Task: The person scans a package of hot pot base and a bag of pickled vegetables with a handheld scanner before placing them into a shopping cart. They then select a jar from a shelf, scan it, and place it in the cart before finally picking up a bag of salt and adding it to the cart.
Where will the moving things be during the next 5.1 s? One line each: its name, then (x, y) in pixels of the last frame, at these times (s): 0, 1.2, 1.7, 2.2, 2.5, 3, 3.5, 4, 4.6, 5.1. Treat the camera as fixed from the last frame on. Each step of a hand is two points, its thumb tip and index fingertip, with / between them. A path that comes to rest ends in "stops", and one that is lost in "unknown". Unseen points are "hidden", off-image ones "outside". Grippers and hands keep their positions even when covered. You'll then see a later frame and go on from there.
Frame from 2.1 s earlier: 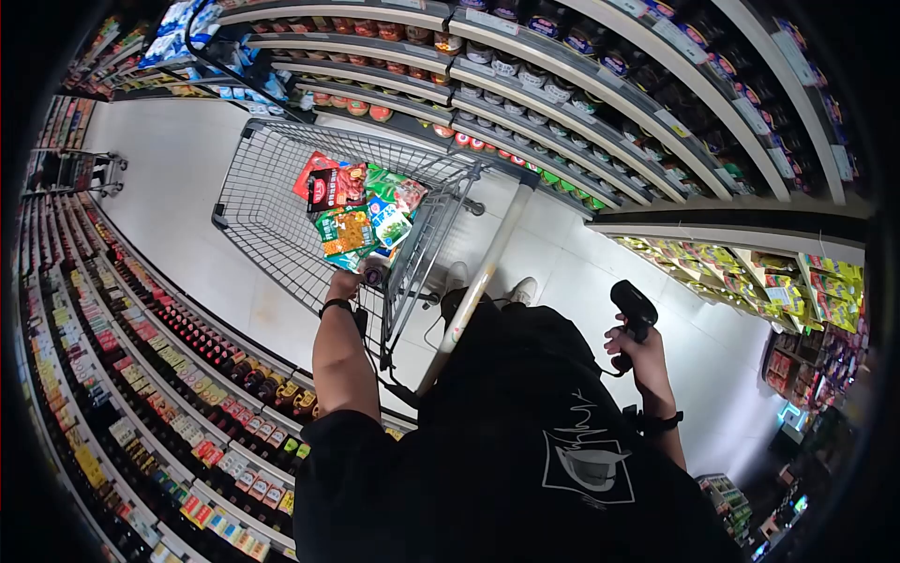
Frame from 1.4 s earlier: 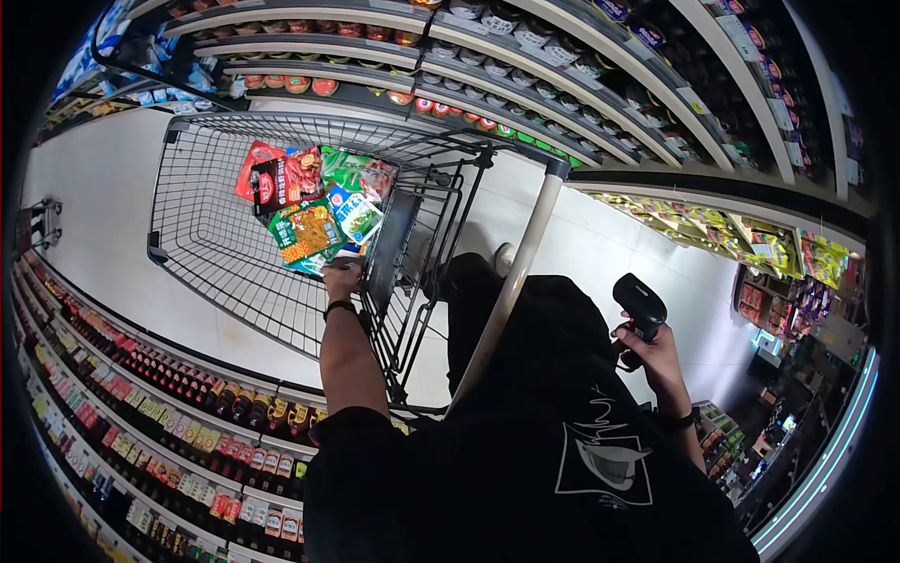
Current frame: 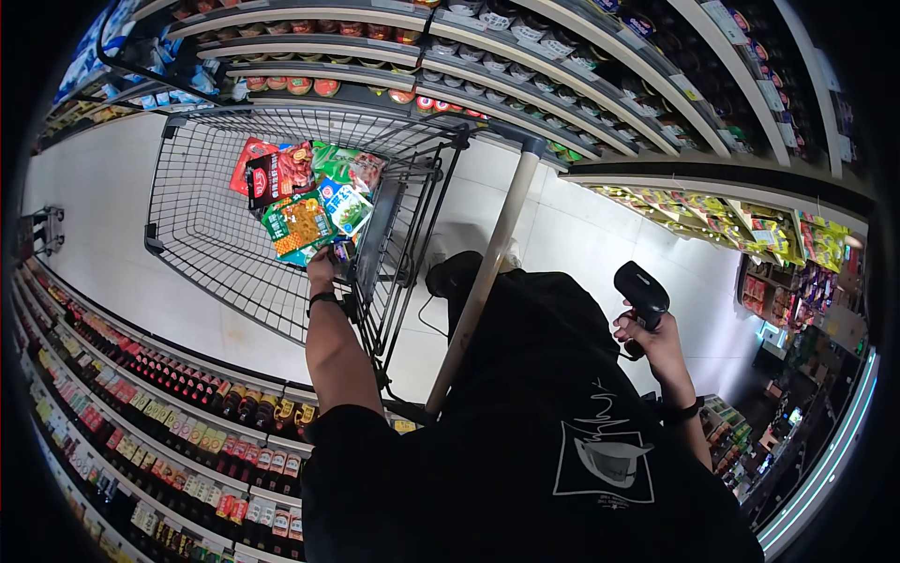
black handheld barcode scanner: (641, 293) (638, 311) (660, 317) (647, 325) (639, 327) (612, 340) (623, 384) (620, 414) (603, 426) (611, 431)
wire shopping cart: (309, 218) (309, 218) (324, 239) (323, 237) (307, 238) (294, 234) (273, 278) (292, 312) (285, 323) (276, 322)
small dark-lidded jar: (342, 253) hidden hidden hidden hidden (258, 286) stops
left hand: (328, 251)/(330, 247) (378, 255)/(373, 235) (495, 259)/(470, 245) (510, 272)/(490, 239) (508, 261)/(477, 259) (496, 272)/(480, 269) (458, 298)/(436, 277) (432, 343)/(410, 327) (412, 359)/(384, 362) (404, 355)/(378, 357)
right hand: (623, 318)/(623, 316) (632, 346)/(629, 334) (650, 348)/(650, 340) (639, 357)/(640, 347) (629, 361)/(629, 349) (602, 379)/(603, 360) (609, 416)/(609, 399) (609, 439)/(607, 427) (594, 448)/(593, 440) (601, 451)/(600, 445)

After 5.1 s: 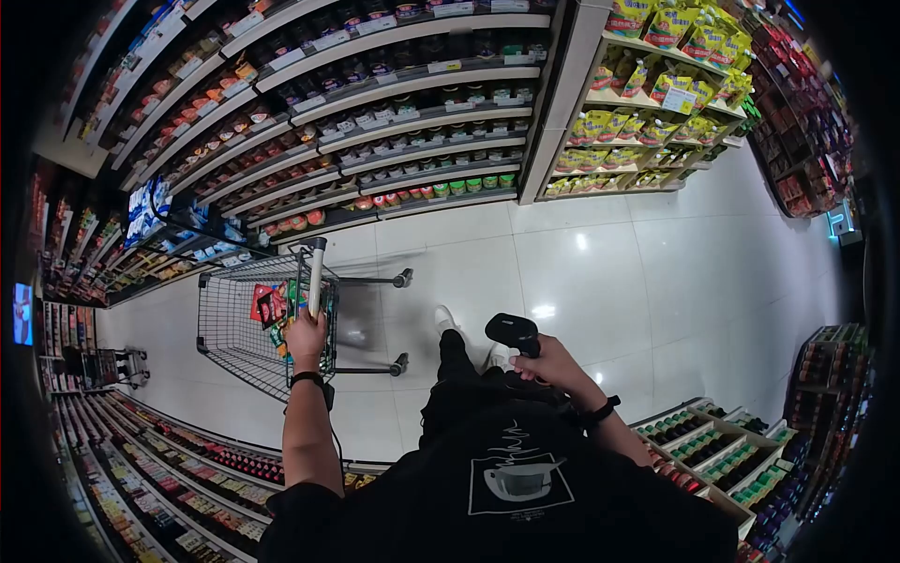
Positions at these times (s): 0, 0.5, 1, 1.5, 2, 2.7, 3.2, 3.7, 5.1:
black handheld barcode scanner: (513, 334) (474, 318) (412, 277) (333, 264) (324, 242) (303, 178) (274, 187) (269, 203) (312, 170)
wire shopping cart: (267, 321) (253, 320) (234, 315) (216, 312) (211, 300) (201, 262) (189, 270) (182, 284) (166, 277)
left hand: (321, 312)/(310, 319) (318, 309)/(308, 314) (303, 301)/(295, 303) (288, 303)/(284, 302) (279, 305)/(273, 307) (276, 254)/(269, 267) (262, 255)/(258, 264) (253, 266)/(255, 264) (256, 119)/(248, 117)
right hand: (512, 360)/(519, 359) (474, 346)/(485, 345) (414, 305)/(423, 297) (337, 287)/(346, 276) (328, 255)/(337, 251) (306, 188)/(311, 189) (273, 198)/(283, 196) (268, 217)/(276, 211) (307, 188)/(315, 184)

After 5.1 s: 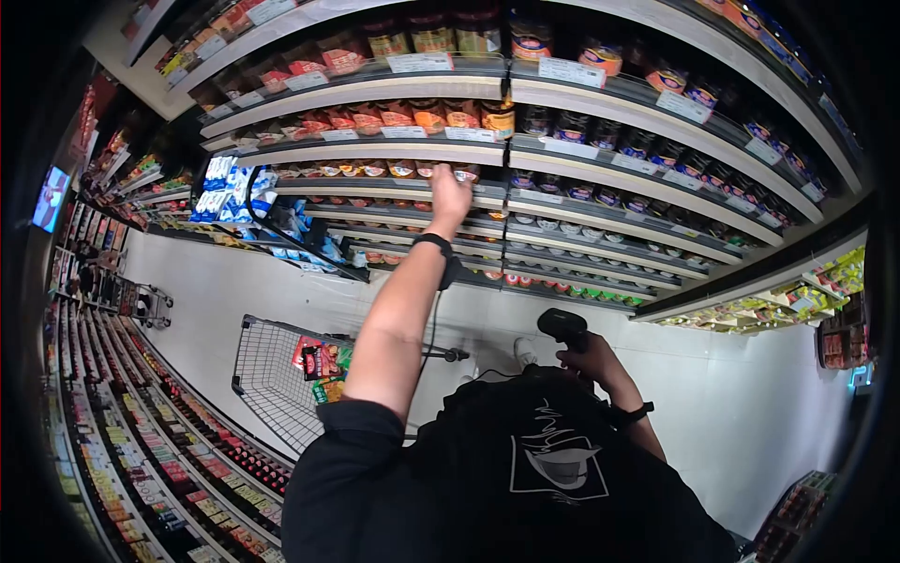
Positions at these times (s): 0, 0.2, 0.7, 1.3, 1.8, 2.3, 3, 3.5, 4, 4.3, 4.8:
black handheld barcode scanner: (564, 328) (566, 326) (569, 329) (567, 332) (567, 328) (556, 331) (543, 330) (534, 328) (518, 327) (544, 325) (583, 326)
left hand: (465, 180)/(451, 169) (474, 180)/(457, 168) (460, 176)/(448, 169) (418, 167)/(417, 167) (418, 165)/(410, 164) (414, 177)/(417, 168) (412, 185)/(414, 163) (424, 269)/(423, 247) (427, 242)/(425, 226) (461, 191)/(444, 171) (477, 167)/(471, 159)
right hand: (560, 356)/(560, 344) (563, 355)/(565, 343) (564, 358)/(567, 349) (561, 359)/(565, 351) (562, 355)/(566, 354) (551, 358)/(554, 345) (538, 358)/(541, 348) (531, 356)/(535, 349) (520, 357)/(523, 350) (541, 353)/(546, 343) (577, 352)/(580, 349)

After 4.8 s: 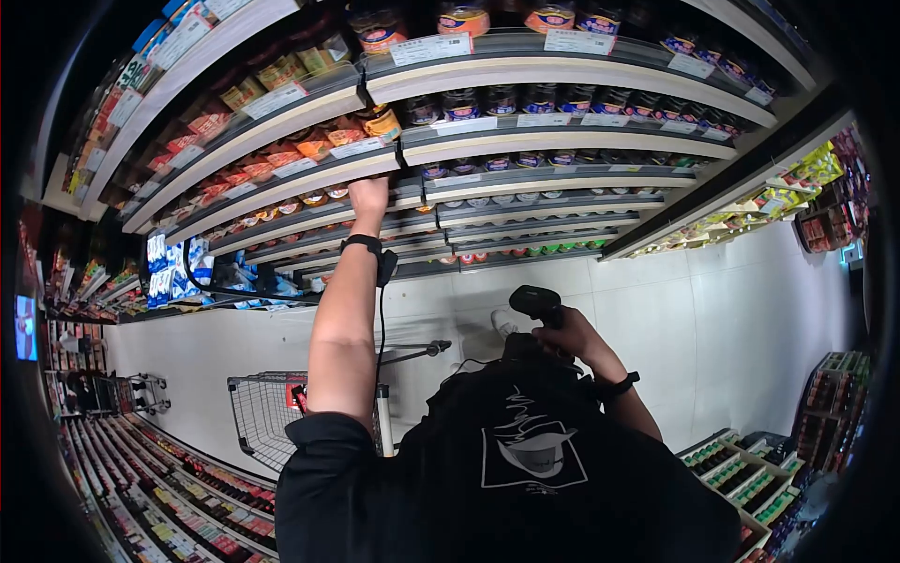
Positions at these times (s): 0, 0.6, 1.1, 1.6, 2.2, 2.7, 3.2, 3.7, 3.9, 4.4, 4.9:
black handheld barcode scanner: (536, 304) (542, 299) (545, 297) (541, 300) (543, 308) (526, 311) (481, 327) (415, 370) (401, 386) (401, 399) (415, 412)
wire shopping cart: (284, 415) (284, 415) (284, 415) (284, 415) (284, 415) (284, 415) (284, 415) (293, 442) (289, 448) (276, 455) (274, 462)
left hand: (384, 171)/(375, 165) (382, 176)/(377, 171) (376, 171)/(373, 169) (373, 167)/(370, 162) (374, 169)/(369, 161) (367, 202)/(364, 189) (356, 371)/(346, 360) (397, 434)/(379, 411) (391, 439)/(374, 415) (359, 456)/(351, 440) (345, 466)/(337, 457)
right hand: (536, 333)/(539, 328) (542, 326)/(545, 316) (546, 325)/(547, 320) (540, 327)/(542, 323) (542, 337)/(543, 334) (527, 339)/(526, 328) (487, 356)/(491, 345) (427, 394)/(430, 387) (414, 408)/(419, 403) (412, 423)/(414, 412) (425, 435)/(431, 425)

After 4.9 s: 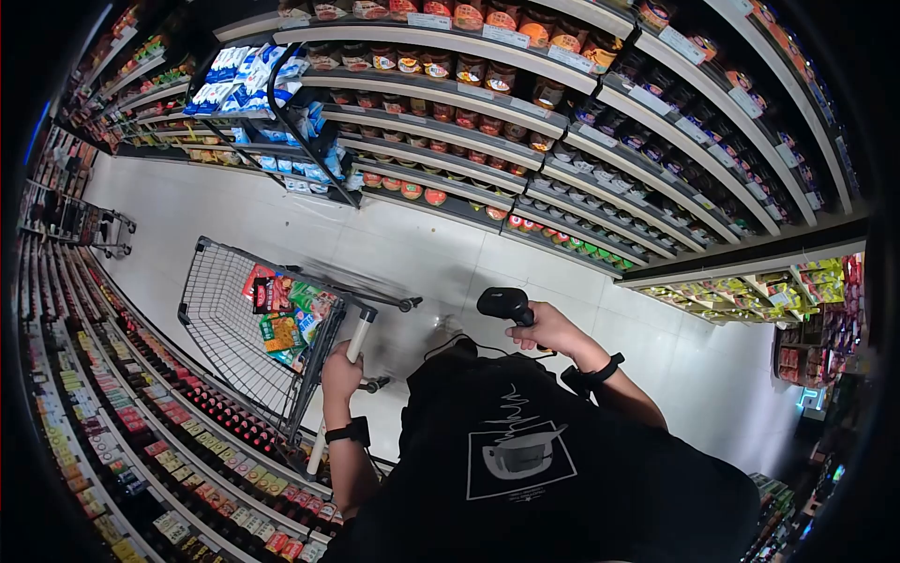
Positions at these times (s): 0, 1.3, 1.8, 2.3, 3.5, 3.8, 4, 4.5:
black handheld barcode scanner: (505, 305) (561, 433) (547, 420) (539, 422) (547, 428) (553, 434) (559, 436) (589, 458)
wire shopping cart: (267, 324) (321, 398) (312, 407) (303, 410) (307, 418) (312, 414) (309, 403) (320, 400)
left hand: (358, 357)/(352, 343) (356, 363)/(344, 358) (354, 366)/(343, 358) (355, 364)/(339, 360) (353, 370)/(341, 363) (355, 369)/(341, 363) (351, 362)/(338, 362) (349, 367)/(333, 368)
right hand: (507, 333)/(513, 327) (552, 457)/(551, 446) (536, 443)/(539, 433) (528, 446)/(532, 436) (537, 452)/(540, 443) (544, 456)/(545, 449) (549, 458)/(550, 451) (578, 475)/(578, 468)

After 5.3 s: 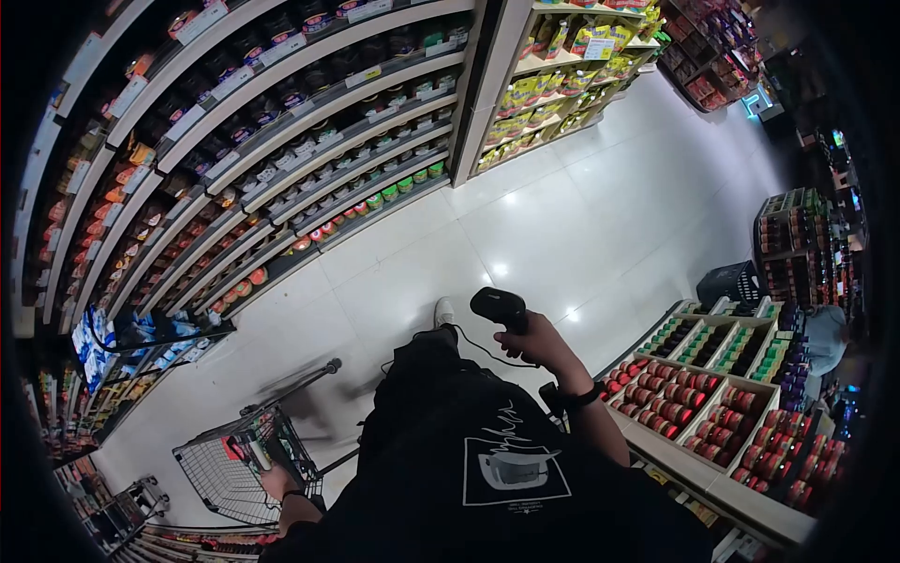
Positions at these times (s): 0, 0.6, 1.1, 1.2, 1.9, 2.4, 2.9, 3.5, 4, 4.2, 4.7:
black handheld barcode scanner: (499, 308) (554, 260) (628, 232) (635, 234) (619, 228) (593, 248) (569, 256) (487, 284) (436, 317) (419, 327) (371, 325)
wire shopping cart: (242, 464) (274, 438) (335, 423) (351, 422) (391, 426) (363, 432) (337, 436) (319, 449) (314, 454) (317, 454) (306, 433)
left hand: (271, 460)/(268, 470) (304, 429)/(302, 441) (365, 397)/(360, 408) (385, 386)/(378, 398) (429, 349)/(411, 359) (398, 357)/(386, 367) (371, 366)/(361, 377) (357, 364)/(353, 376) (366, 362)/(360, 367) (378, 371)/(359, 368) (409, 414)/(410, 420)
right hand: (497, 336)/(503, 331) (552, 282)/(555, 285) (633, 255)/(631, 254) (640, 255)/(637, 255) (628, 252)/(623, 248) (605, 272)/(603, 267) (584, 279)/(585, 275) (508, 306)/(505, 295) (466, 330)/(465, 321) (450, 338)/(443, 330) (398, 332)/(398, 321)

